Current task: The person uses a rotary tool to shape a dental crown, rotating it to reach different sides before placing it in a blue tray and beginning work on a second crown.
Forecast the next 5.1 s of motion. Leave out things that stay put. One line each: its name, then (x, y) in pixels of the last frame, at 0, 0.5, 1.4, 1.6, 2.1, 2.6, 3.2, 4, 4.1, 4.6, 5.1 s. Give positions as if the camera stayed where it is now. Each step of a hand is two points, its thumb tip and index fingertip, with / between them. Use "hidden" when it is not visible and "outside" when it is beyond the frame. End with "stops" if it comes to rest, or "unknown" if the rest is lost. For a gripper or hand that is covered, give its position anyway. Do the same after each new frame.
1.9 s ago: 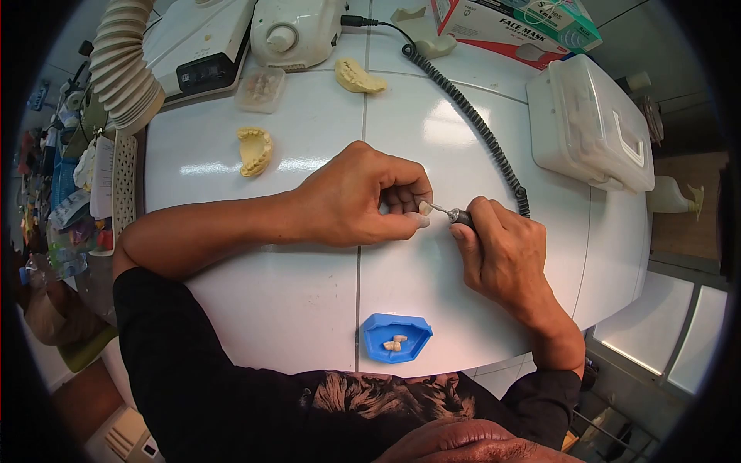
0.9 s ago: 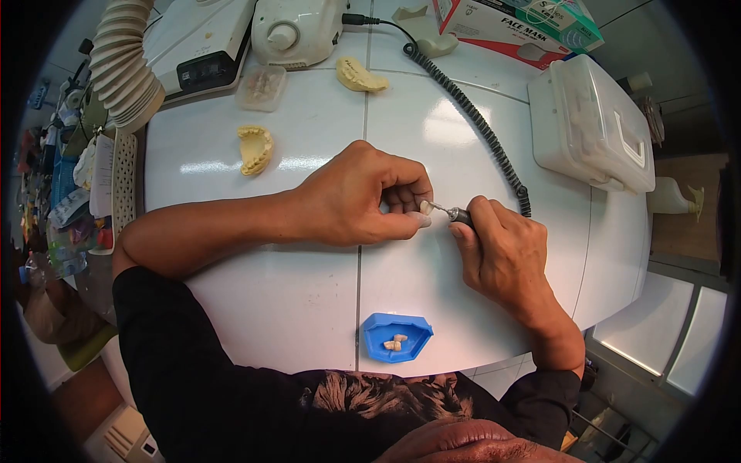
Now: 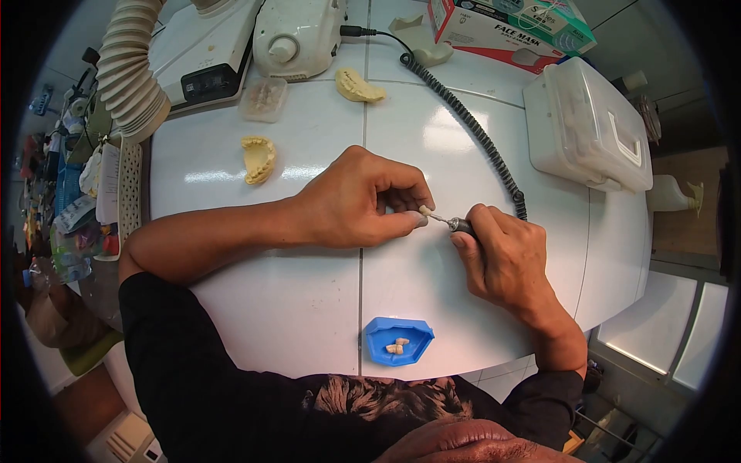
rotary tool handpiece: (461, 226) (461, 222) (470, 219) (478, 210) (474, 214) (465, 221) stops
small ivory dental crown: (425, 211) (430, 206) (423, 201) (423, 190) (426, 200) (428, 205) stops
left hand: (413, 225)/(424, 212) (421, 225)/(424, 210) (414, 207)/(419, 195) (416, 197)/(424, 186) (411, 208)/(433, 192) (413, 214)/(428, 200) (408, 216)/(432, 199) (406, 216)/(429, 202) (407, 216)/(429, 205) (408, 213)/(429, 202) (409, 212)/(429, 188)
right hand: (452, 233)/(476, 234) (452, 230)/(475, 231) (464, 228)/(487, 230) (470, 220)/(492, 223) (467, 225)/(489, 223) (461, 231)/(485, 227) unknown

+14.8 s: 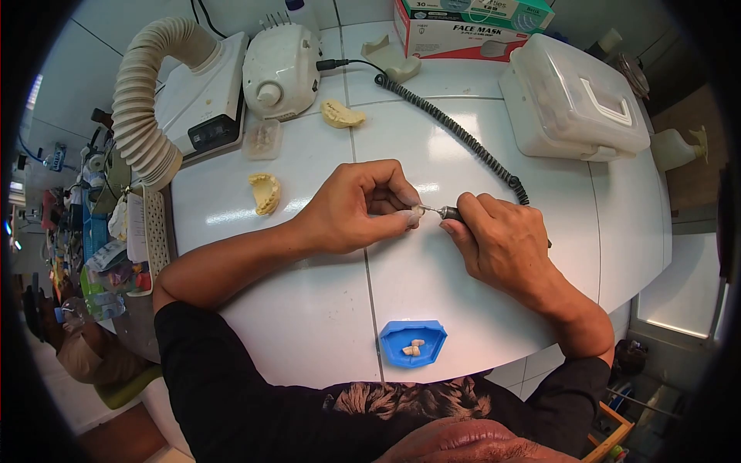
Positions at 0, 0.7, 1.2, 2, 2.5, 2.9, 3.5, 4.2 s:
left hand: (411, 222)/(411, 208) (411, 227)/(412, 198) (410, 226)/(415, 192) (411, 220)/(420, 195) (413, 219)/(424, 203) stops

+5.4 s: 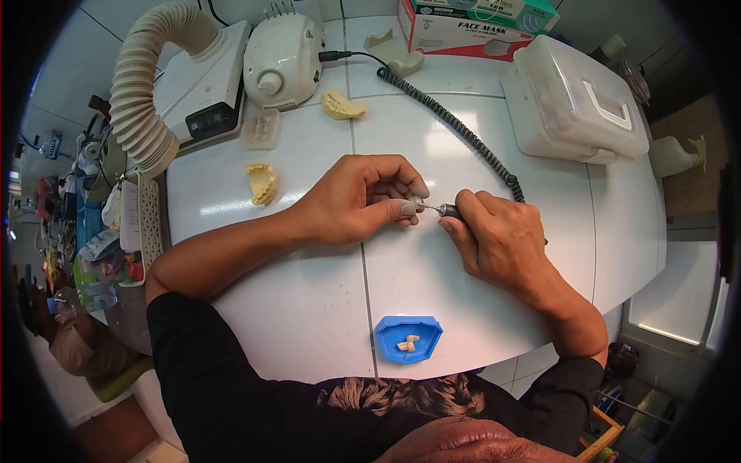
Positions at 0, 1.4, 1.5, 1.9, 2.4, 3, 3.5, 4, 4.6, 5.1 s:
rotary tool handpiece: (450, 211) (450, 209) (449, 212) (449, 212) (455, 211) (453, 214) (478, 214) (463, 229) (469, 258) (464, 265)
small ivory dental crown: hidden (416, 203) (416, 202) (416, 201) (414, 201) (417, 201) (446, 221) (445, 229) (443, 240) (437, 246)
right hand: (444, 220)/(469, 219) (443, 220)/(468, 219) (443, 221)/(468, 219) (445, 220)/(469, 219) (449, 223)/(471, 220) (446, 226)/(470, 223) (460, 227)/(481, 216) (460, 233)/(451, 215) (455, 254)/(456, 248) (449, 258)/(452, 256)

